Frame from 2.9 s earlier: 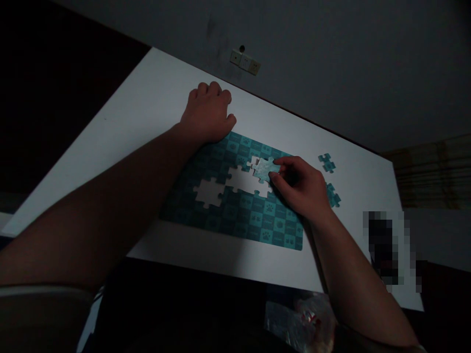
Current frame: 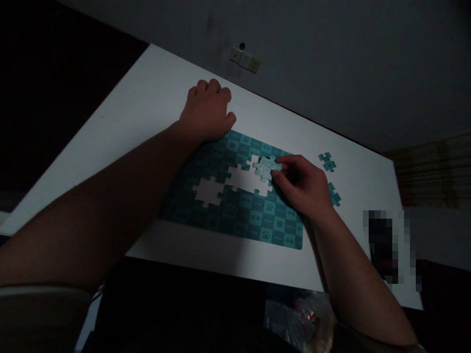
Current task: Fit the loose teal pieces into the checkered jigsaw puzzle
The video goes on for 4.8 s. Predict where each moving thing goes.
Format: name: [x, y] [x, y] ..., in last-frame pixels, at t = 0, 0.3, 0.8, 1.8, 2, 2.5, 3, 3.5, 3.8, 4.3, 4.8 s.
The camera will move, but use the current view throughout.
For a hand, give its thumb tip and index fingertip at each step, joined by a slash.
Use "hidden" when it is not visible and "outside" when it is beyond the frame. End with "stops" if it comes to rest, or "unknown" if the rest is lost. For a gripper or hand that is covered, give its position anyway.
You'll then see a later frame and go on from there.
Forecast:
left hand: [242, 125]/[247, 96] [242, 124]/[247, 97] [240, 124]/[247, 98] [243, 122]/[243, 96] [243, 122]/[244, 97] [243, 124]/[246, 99] [239, 118]/[237, 101] [242, 120]/[245, 99] [242, 124]/[244, 98] [239, 119]/[240, 99] [243, 122]/[246, 98]

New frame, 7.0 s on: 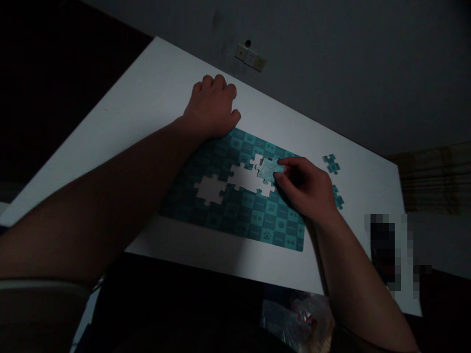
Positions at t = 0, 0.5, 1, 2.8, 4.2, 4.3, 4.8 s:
teal jigsaw piece: [269, 170] [268, 169] [271, 167] hidden [215, 183] [215, 183] [211, 188]
left hand: [243, 116]/[242, 97] [246, 119]/[248, 96] [247, 122]/[250, 95] [243, 125]/[252, 98] [237, 112]/[245, 102] [237, 113]/[247, 102] [249, 138]/[247, 106]
right hand: [274, 176]/[275, 166] [274, 176]/[275, 166] [281, 169]/[278, 167] unknown

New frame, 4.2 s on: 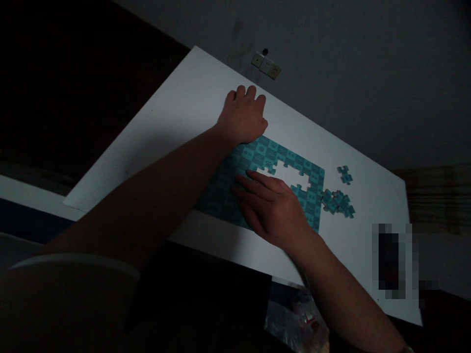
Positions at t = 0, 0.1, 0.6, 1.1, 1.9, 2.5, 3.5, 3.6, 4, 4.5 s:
teal jigsaw piece: hidden hidden hidden [344, 197] [282, 182] [280, 181] [304, 173] [303, 173] [300, 174] [298, 173]
left hand: [262, 119]/[268, 110] [263, 120]/[271, 111] [272, 144]/[270, 114] [269, 134]/[274, 105] [270, 137]/[278, 106] [272, 127]/[276, 104] stops
right hand: [240, 204]/[222, 197] [240, 208]/[222, 198] [306, 197]/[297, 178] [333, 200]/[332, 196] [281, 185]/[285, 172] [283, 183]/[294, 183] [311, 169]/[315, 160] [308, 169]/[313, 161] [301, 171]/[307, 166] [298, 176]/[305, 165]

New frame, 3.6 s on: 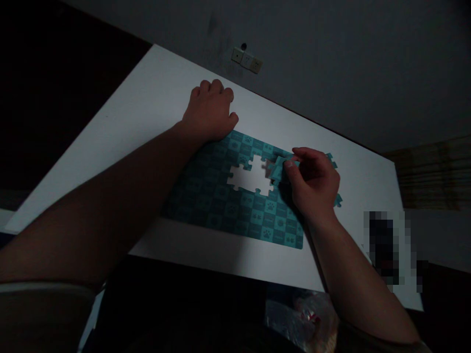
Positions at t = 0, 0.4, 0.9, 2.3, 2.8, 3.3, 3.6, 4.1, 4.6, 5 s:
teal jigsaw piece: [280, 167] [277, 168] [275, 167] [273, 168] [273, 168] [278, 170] [270, 171] [280, 165] [275, 169] [274, 172]
right hand: [284, 162]/[289, 153] [278, 165]/[284, 159] [276, 170]/[281, 157] [277, 167]/[288, 166] [276, 167]/[287, 166] [281, 172]/[283, 158] [274, 175]/[277, 162] [272, 175]/[284, 155] [278, 171]/[271, 161] [284, 168]/[273, 161]

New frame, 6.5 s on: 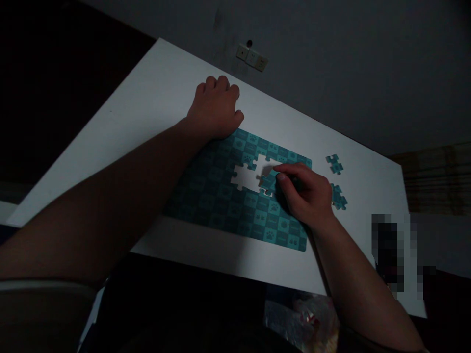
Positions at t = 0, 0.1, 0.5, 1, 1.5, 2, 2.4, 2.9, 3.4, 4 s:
right hand: [277, 176]/[269, 173] [276, 176]/[269, 173] [276, 177]/[268, 174] [275, 179]/[267, 174] [276, 179]/[266, 174] [274, 179]/[268, 174] [274, 179]/[267, 174] [273, 180]/[268, 174] [270, 184]/[267, 175] [267, 188]/[269, 189]

